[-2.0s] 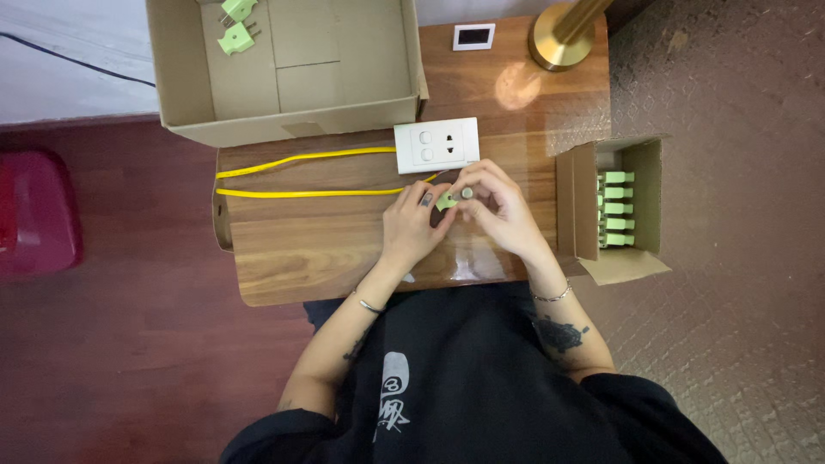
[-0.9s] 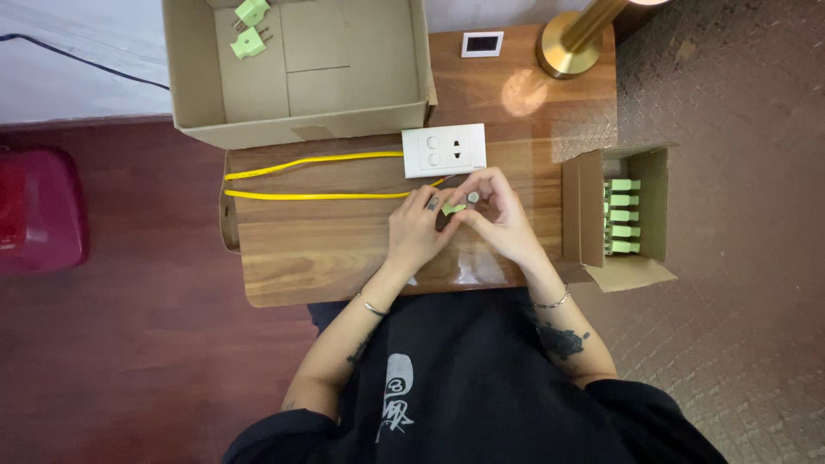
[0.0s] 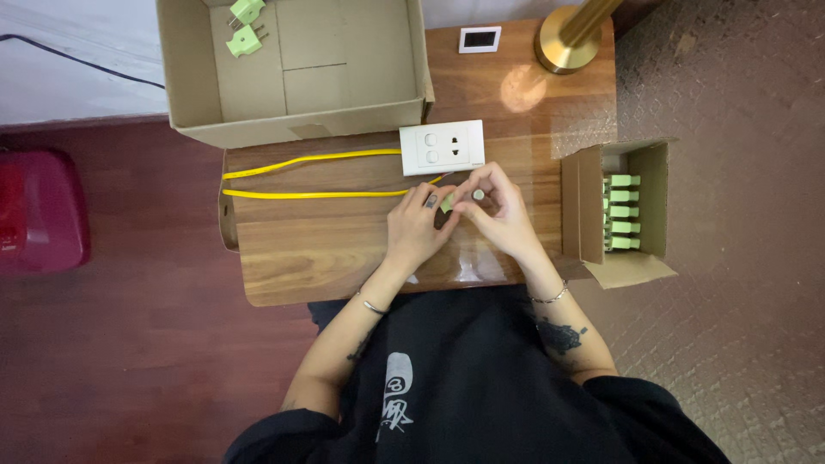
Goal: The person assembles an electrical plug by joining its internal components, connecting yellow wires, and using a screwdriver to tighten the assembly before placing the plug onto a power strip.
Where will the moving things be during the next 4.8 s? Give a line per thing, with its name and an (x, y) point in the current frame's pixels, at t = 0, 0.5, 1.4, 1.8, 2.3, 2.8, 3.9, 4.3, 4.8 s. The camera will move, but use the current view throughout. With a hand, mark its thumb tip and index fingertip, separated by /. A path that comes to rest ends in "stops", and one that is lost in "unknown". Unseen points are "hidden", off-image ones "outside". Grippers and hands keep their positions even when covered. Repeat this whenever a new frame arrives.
green plug base: (449, 204) (451, 203) (450, 202) (451, 201) (455, 200) (456, 201) (454, 217) stops
clear-handled screwdriver: (476, 196) (469, 190) (470, 193) (469, 193) (521, 179) (512, 151) stops
brass plug prong: hidden hidden hidden hidden (468, 186) (469, 187) (470, 213) stops
brass plug prong: hidden hidden hidden hidden (472, 192) (472, 193) (471, 220) stops
left hand: (455, 215)/(452, 193) (456, 214)/(452, 192) (457, 212)/(453, 192) (456, 214)/(455, 192) (459, 212)/(455, 190) (458, 213)/(454, 190) (452, 230)/(453, 204) (451, 230)/(446, 208) (450, 231)/(444, 209)
right hand: (455, 203)/(466, 187) (472, 196)/(453, 178) (459, 198)/(459, 184) (460, 200)/(459, 188) (514, 181)/(529, 176) (514, 178)/(515, 176) (475, 204)/(470, 198) (460, 227)/(462, 206) (467, 219)/(468, 197)

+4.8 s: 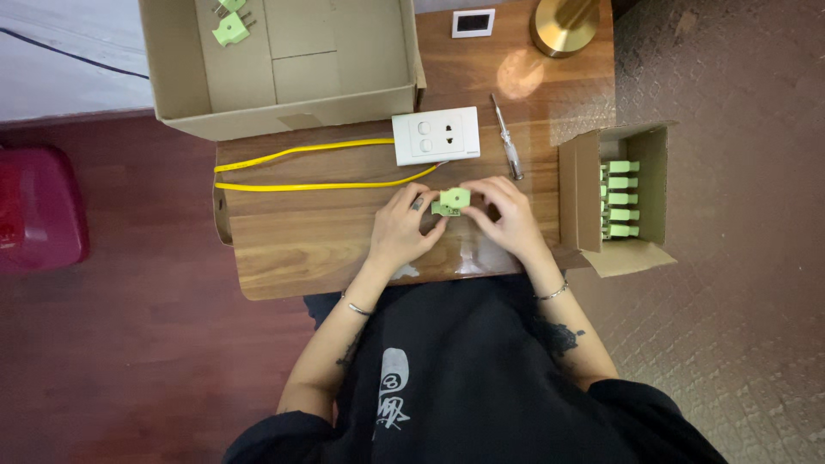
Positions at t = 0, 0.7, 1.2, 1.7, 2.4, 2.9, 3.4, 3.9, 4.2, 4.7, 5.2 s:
green plug cover: (455, 197) (457, 188) (462, 185) (473, 176) stops
right hand: (461, 208)/(461, 186) (470, 192)/(464, 183) (473, 189)/(466, 183) (481, 188)/(475, 182) (469, 200)/(468, 201) (479, 193)/(479, 194) (473, 200)/(472, 196) (464, 214)/(466, 209) (467, 211)/(465, 208) (474, 200)/(473, 198) (465, 205)/(464, 198)

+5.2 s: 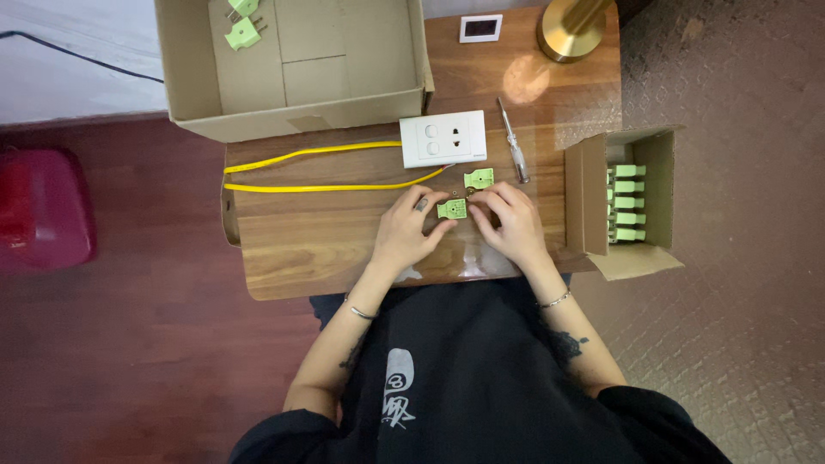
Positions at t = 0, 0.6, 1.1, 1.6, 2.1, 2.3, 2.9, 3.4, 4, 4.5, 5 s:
left hand: (451, 223)/(446, 198) (436, 186)/(438, 176) (431, 208)/(430, 206) (433, 214)/(435, 210) (424, 209)/(435, 209) (434, 213)/(437, 212) stops

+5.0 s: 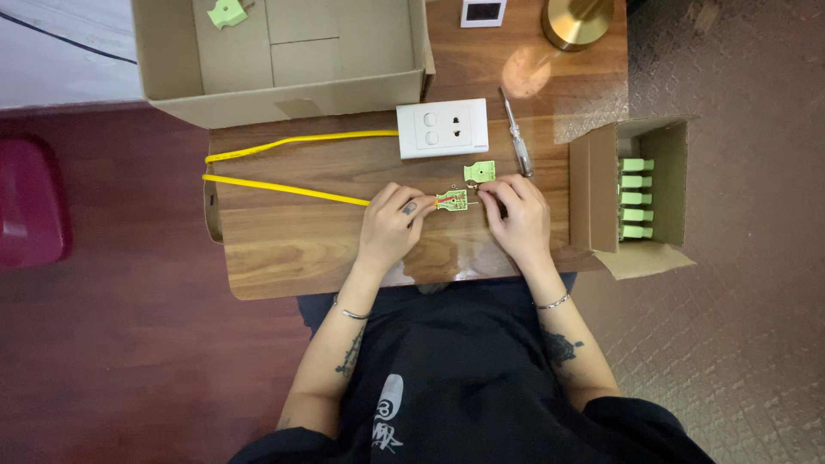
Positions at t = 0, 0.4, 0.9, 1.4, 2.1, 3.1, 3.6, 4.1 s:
right hand: (483, 193)/(482, 191) (484, 190)/(484, 189) (475, 194)/(474, 196) (471, 197)/(468, 196) (470, 200)/(468, 190) (490, 182)/(484, 163) stops

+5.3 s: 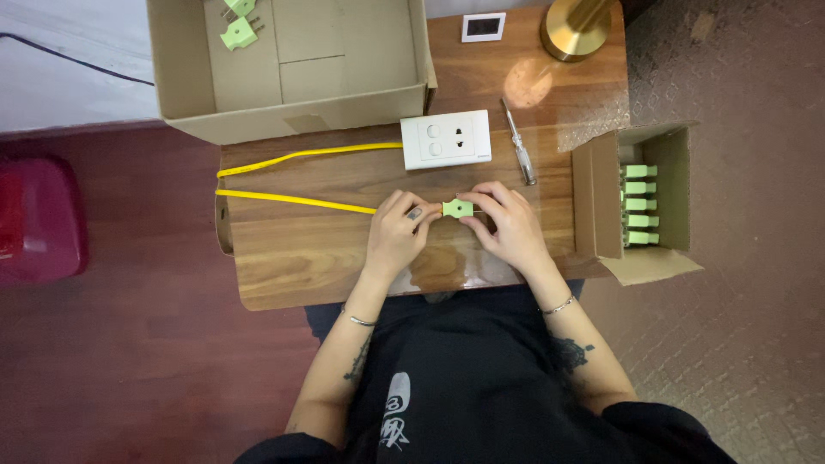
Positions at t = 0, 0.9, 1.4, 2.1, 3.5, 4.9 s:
left hand: (439, 210)/(437, 211) (455, 222)/(454, 208) (451, 216)/(453, 218) (449, 219)/(453, 221) (433, 206)/(441, 199) (453, 214)/(452, 211)
right hand: (461, 218)/(461, 198) (462, 220)/(462, 207) (468, 216)/(469, 215) (461, 221)/(460, 203) stops

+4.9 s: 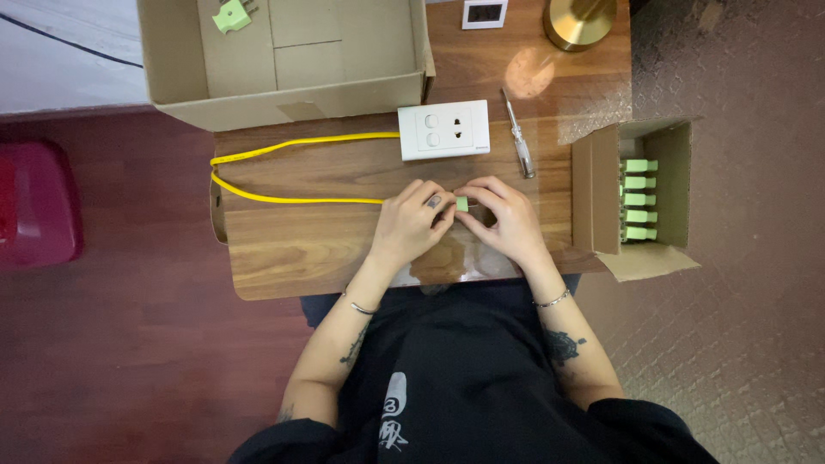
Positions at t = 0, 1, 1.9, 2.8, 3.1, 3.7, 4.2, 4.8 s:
green plug base: (460, 205) (459, 205) (459, 207) (445, 178) stops
green plug cover: (460, 204) (459, 204) (459, 205) (445, 178) stops
left hand: (450, 207)/(449, 204) (445, 214)/(447, 207) (445, 213)/(448, 206) (440, 191)/(442, 181) (441, 193)/(442, 184) (447, 198)/(444, 186) stops
right hand: (458, 213)/(458, 195) (458, 213)/(457, 196) (460, 213)/(457, 196) (463, 192)/(461, 186) (463, 192)/(460, 190) (453, 191)/(457, 190) (454, 188)/(459, 188) (451, 184)/(463, 183)

